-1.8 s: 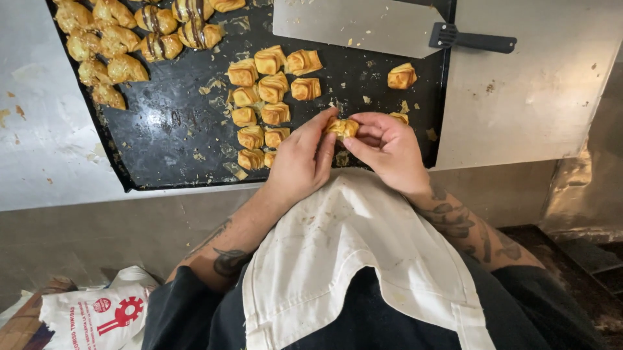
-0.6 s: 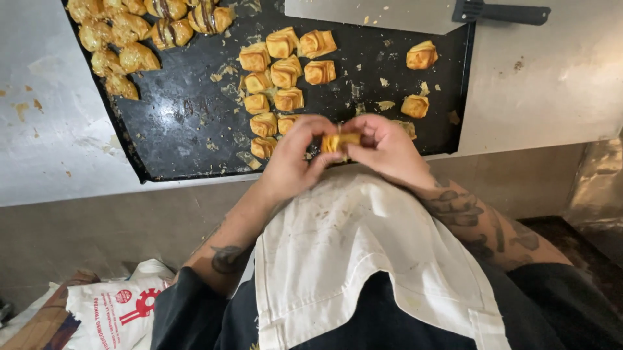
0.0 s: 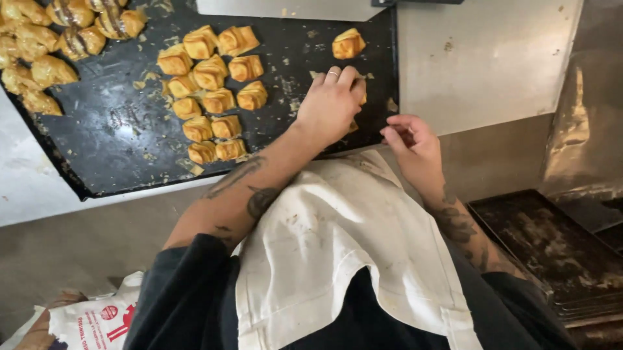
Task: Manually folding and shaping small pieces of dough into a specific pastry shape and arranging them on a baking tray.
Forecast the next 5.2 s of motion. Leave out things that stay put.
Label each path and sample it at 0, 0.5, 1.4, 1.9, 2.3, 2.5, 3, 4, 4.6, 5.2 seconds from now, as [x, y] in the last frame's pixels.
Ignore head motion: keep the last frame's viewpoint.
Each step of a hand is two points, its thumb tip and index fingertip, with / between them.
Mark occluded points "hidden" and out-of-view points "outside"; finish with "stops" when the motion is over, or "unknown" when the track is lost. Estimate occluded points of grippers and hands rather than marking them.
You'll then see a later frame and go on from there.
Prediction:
small golden folded pastry: [358, 93] [334, 136] [257, 143] [274, 111] [277, 117] [274, 128] [261, 126] stops
small golden folded pastry: [348, 44] [348, 44] [348, 44] [348, 44] [348, 44] [348, 44] [348, 44] [340, 124] [265, 149] [263, 149]
left hand: [356, 111]/[359, 87] [341, 148]/[335, 120] [267, 157]/[252, 128] [262, 126]/[266, 102] [260, 130]/[269, 104] [267, 147]/[270, 117] [264, 134]/[256, 116] [345, 142]/[342, 111] [266, 165]/[251, 136] [196, 54]/[181, 29]
right hand: [388, 129]/[389, 120] [337, 124]/[332, 118] [268, 148]/[264, 135] [273, 123]/[281, 106] [274, 114]/[279, 103] [279, 130]/[276, 110] [296, 152]/[299, 124] [349, 128]/[339, 111] [275, 130]/[273, 101] [317, 141]/[322, 126]

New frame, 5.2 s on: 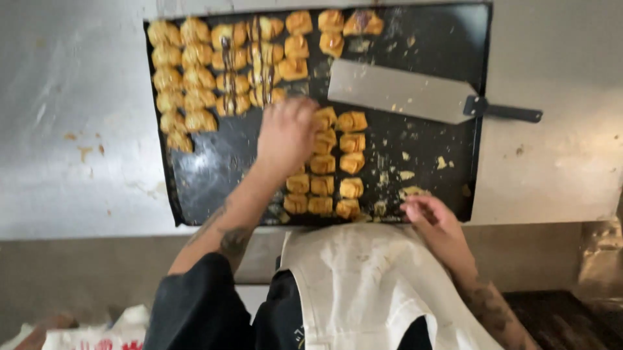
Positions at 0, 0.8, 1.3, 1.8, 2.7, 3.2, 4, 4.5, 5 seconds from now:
small golden folded pastry: [293, 69] [317, 75] [411, 200] [409, 192] [391, 125] stops
small golden folded pastry: [297, 47] [297, 47] [297, 47] [297, 47] [297, 47] [295, 48] [407, 191] [403, 195] [401, 203]
left hand: [319, 125]/[315, 106] [297, 90]/[322, 78] [406, 210]/[415, 187] [404, 200]/[411, 181] [357, 96]/[350, 80] [310, 50]/[293, 26] [413, 207]/[415, 177] [405, 206]/[408, 183] [395, 214]/[404, 199]
right hand: [408, 210]/[408, 197] [430, 221]/[423, 212] [407, 193]/[395, 191] [404, 187]/[393, 175] [450, 171]/[445, 163] [444, 184]/[433, 179] [407, 198]/[399, 185] [400, 203]/[392, 185] [390, 206]/[386, 191]

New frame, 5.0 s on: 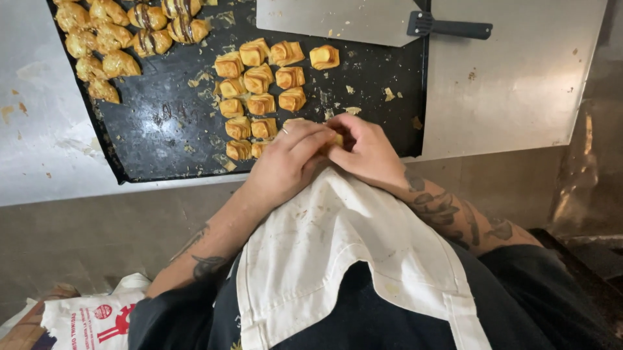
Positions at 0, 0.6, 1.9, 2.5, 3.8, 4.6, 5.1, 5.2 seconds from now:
small golden folded pastry: [333, 140] [321, 130] [321, 82] stops
small golden folded pastry: hidden hidden hidden [318, 117] [343, 109] [337, 124] [335, 114] [332, 116]
left hand: [328, 152]/[333, 135] [323, 136]/[322, 124] outside [321, 130]/[318, 97] [326, 117]/[341, 96] [335, 135]/[340, 107] [326, 123]/[330, 103] [321, 123]/[329, 102]
right hand: [327, 146]/[324, 132] [328, 137]/[319, 118] [383, 127]/[381, 118] [320, 122]/[318, 97] [332, 124]/[334, 98] [342, 130]/[336, 101] [343, 135]/[339, 94] [339, 136]/[338, 95]

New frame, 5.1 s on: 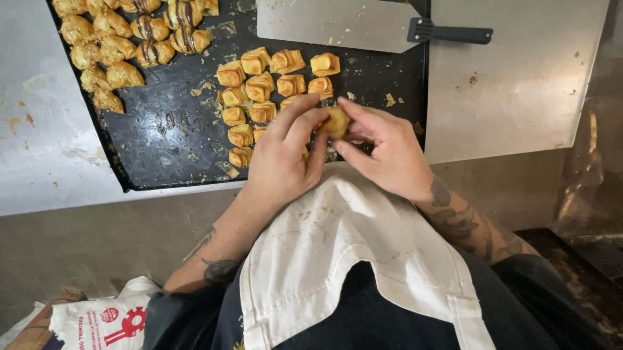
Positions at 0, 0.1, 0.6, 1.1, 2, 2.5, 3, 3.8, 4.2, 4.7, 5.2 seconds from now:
small golden folded pastry: [334, 122] [331, 124] [329, 115] [333, 121] [337, 147] [323, 106] stops
small golden folded pastry: hidden hidden hidden hidden hidden hidden hidden [420, 130] [393, 133] [368, 123] [339, 136]
left hand: [325, 132]/[329, 112] [320, 132]/[328, 111] [333, 135]/[315, 117] [327, 139]/[332, 125] [335, 158]/[334, 138] [308, 74]/[296, 61] unknown
right hand: [342, 143]/[338, 102] [339, 144]/[336, 104] [339, 137]/[340, 107] [336, 142]/[343, 111] [344, 157]/[344, 127] [389, 155]/[393, 137] [381, 165]/[386, 155] [417, 139]/[425, 121] [396, 141]/[397, 126] [378, 127]/[371, 118] [349, 136]/[344, 119]

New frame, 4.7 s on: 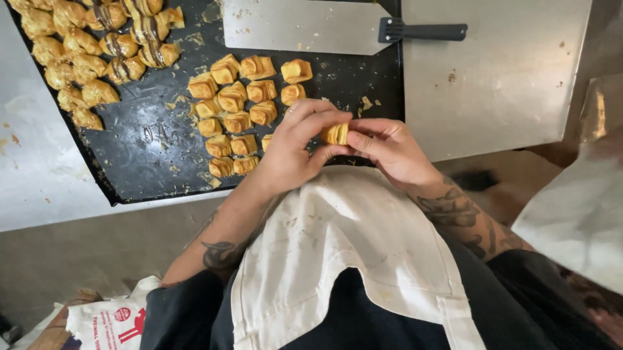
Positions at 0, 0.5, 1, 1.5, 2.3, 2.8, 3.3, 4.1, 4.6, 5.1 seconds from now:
small golden folded pastry: [336, 133] [306, 146] [303, 153] [302, 137] [298, 144] stops
small golden folded pastry: hidden hidden hidden hidden outside [341, 149] [348, 146] [310, 164] stops
left hand: [349, 150]/[350, 116] [322, 153]/[312, 140] [308, 166]/[303, 155] [301, 140]/[291, 108] outside [348, 167]/[350, 131] [359, 165]/[357, 134] [314, 175]/[304, 159] [298, 126]/[300, 118] [295, 95]/[294, 87]
right hand: [348, 136]/[342, 126] [318, 146]/[314, 129] [304, 156]/[298, 140] [360, 141]/[362, 128] [368, 160]/[367, 148] [343, 155]/[342, 133] [356, 153]/[350, 133] [339, 148]/[341, 134] [318, 142]/[313, 134] [349, 107]/[350, 94]

